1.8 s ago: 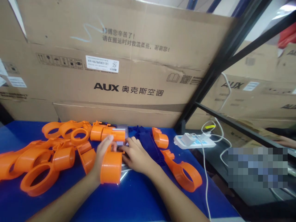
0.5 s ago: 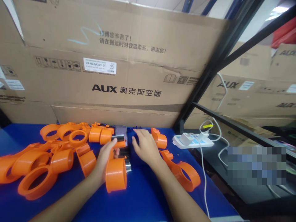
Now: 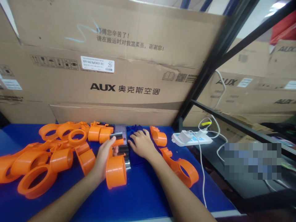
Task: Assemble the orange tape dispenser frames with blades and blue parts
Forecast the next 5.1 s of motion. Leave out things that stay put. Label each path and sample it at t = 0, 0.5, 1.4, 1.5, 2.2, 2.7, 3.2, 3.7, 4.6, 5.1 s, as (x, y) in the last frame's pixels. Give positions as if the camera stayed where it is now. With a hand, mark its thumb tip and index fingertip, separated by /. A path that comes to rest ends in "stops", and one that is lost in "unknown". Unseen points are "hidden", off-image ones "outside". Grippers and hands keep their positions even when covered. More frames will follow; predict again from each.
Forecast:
left hand: (116, 137)/(115, 144) (116, 137)/(116, 144) (116, 137)/(116, 145) (117, 137)/(116, 145) (117, 137)/(116, 145) (117, 137)/(117, 145) (117, 137)/(116, 145) (117, 137)/(116, 144) (116, 137)/(116, 143) (111, 132)/(119, 135)
right hand: (129, 140)/(131, 139) (129, 140)/(130, 137) (127, 142)/(128, 141) (127, 142)/(128, 142) (129, 141)/(130, 143) (130, 137)/(131, 138) (131, 134)/(130, 135) (130, 137)/(131, 138) (130, 130)/(127, 129) (126, 132)/(124, 132)

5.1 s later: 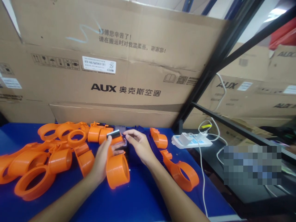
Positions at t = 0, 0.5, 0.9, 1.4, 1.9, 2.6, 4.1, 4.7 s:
orange tape dispenser frame: (117, 165) (115, 165) (118, 164) (117, 165) (115, 166) (112, 168) (111, 183) (117, 177)
black roller: (114, 135) (114, 135) (115, 136) (115, 137) (113, 137) (112, 138) (119, 146) hidden
small blue plastic cap: (124, 136) (126, 135) (127, 134) (127, 135) (121, 140) (119, 140) (126, 152) (121, 147)
left hand: (112, 133)/(119, 136) (113, 134)/(119, 137) (116, 135)/(119, 137) (115, 137)/(116, 134) (118, 137)/(117, 132) (116, 141)/(115, 138) (122, 148)/(123, 136) (127, 149)/(127, 138)
right hand: (127, 134)/(124, 134) (124, 136)/(125, 135) (126, 135)/(124, 133) (127, 136)/(128, 137) (123, 143)/(121, 139) (123, 143)/(122, 143) (125, 144)/(118, 137) (122, 141)/(125, 139)

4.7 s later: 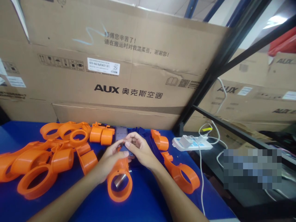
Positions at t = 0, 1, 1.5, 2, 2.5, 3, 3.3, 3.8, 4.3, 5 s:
orange tape dispenser frame: (120, 178) (117, 171) (119, 172) (120, 164) (127, 154) (129, 154) (129, 154) (127, 148) (124, 135) (129, 143)
small blue plastic cap: (124, 148) (118, 141) (117, 141) (112, 137) (112, 136) (113, 137) (113, 137) (114, 141) (119, 143) (117, 139)
blue plastic side plate: hidden hidden (134, 135) (123, 135) (131, 136) (130, 138) (130, 139) (131, 140) (129, 145) (135, 138)
left hand: (129, 149)/(129, 139) (121, 139)/(125, 138) (118, 137)/(124, 134) (115, 135)/(121, 130) (114, 135)/(113, 133) (116, 137)/(114, 133) (116, 137)/(114, 133) (116, 141)/(113, 127) (118, 140)/(111, 131) (119, 144)/(115, 127)
right hand: (125, 142)/(127, 140) (150, 138)/(150, 136) (132, 137)/(131, 129) (126, 139)/(122, 130) (131, 141)/(130, 132) (129, 142)/(128, 134) (129, 142)/(127, 135) (130, 149)/(128, 135) (127, 150)/(126, 135) (134, 142)/(131, 131)

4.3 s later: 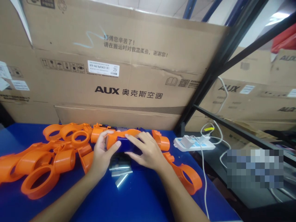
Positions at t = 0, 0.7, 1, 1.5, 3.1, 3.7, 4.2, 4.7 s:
orange tape dispenser frame: (124, 136) (129, 143) (127, 158) (129, 137) (73, 169) stops
orange tape dispenser frame: (86, 158) (86, 158) (86, 158) (86, 158) (73, 196) (123, 159) (105, 159) (107, 162)
black roller: hidden hidden (113, 135) (109, 123) hidden (85, 149) stops
small blue plastic cap: (119, 143) (118, 140) (121, 135) (114, 124) hidden hidden hidden hidden
blue plastic side plate: (129, 146) (135, 139) (128, 144) (122, 130) hidden hidden hidden hidden
left hand: (118, 140)/(112, 131) (119, 144)/(115, 128) (120, 142)/(118, 136) (113, 142)/(110, 130) outside/(82, 218) (123, 141)/(124, 136) (105, 136)/(108, 142) unknown
right hand: (128, 151)/(126, 135) (134, 142)/(131, 131) (132, 137)/(127, 149) (140, 136)/(132, 134) (104, 154)/(96, 157) (130, 131)/(125, 131) (127, 169)/(127, 170) (129, 154)/(129, 155)

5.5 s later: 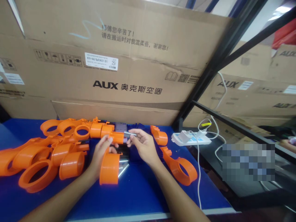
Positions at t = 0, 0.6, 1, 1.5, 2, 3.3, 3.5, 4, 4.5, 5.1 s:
orange tape dispenser frame: (110, 162) (111, 162) (111, 163) (110, 162) (109, 162) (112, 172) (112, 171) (113, 172) (112, 170) (119, 165)
metal blade: (130, 134) (126, 132) (121, 133) (117, 132) (114, 132) (117, 138) (117, 138) (118, 138) (116, 136) (115, 135)
black roller: hidden hidden hidden hidden (128, 146) (118, 141) (118, 141) (119, 141) (117, 140) (116, 137)
small blue plastic cap: hidden hidden hidden hidden hidden hidden hidden hidden (130, 127) (128, 133)
left hand: (113, 137)/(114, 142) (112, 137)/(111, 145) (113, 137)/(111, 150) unknown
right hand: (130, 135)/(129, 132) (134, 132)/(133, 130) (130, 136)/(128, 135) (126, 148)/(125, 147) (128, 148)/(128, 145) (140, 132)/(136, 128) (137, 129)/(136, 126) (133, 130)/(134, 125) (134, 127)/(133, 126) (127, 136)/(129, 131)

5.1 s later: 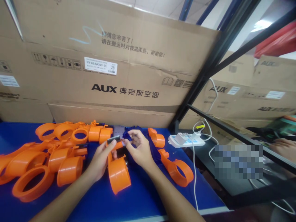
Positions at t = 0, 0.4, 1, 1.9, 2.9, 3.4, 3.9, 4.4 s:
orange tape dispenser frame: (118, 169) (116, 172) (115, 171) (118, 172) (118, 178) (114, 179) (114, 169) (120, 172)
small blue plastic cap: (127, 136) (125, 141) (121, 142) (122, 142) (124, 146) (119, 146) (111, 140) (113, 143)
left hand: (116, 141)/(116, 146) (118, 145)/(117, 143) (117, 144)/(115, 142) (117, 145)/(116, 145) (124, 155)/(124, 140) (123, 149)/(123, 141) (113, 139)/(120, 139) (118, 144)/(120, 141)
right hand: (126, 139)/(128, 134) (123, 142)/(124, 141) (123, 148)/(118, 135) (127, 154)/(121, 135) (126, 143)/(125, 137) (122, 145)/(126, 145) (138, 139)/(141, 139) (141, 137)/(142, 139)

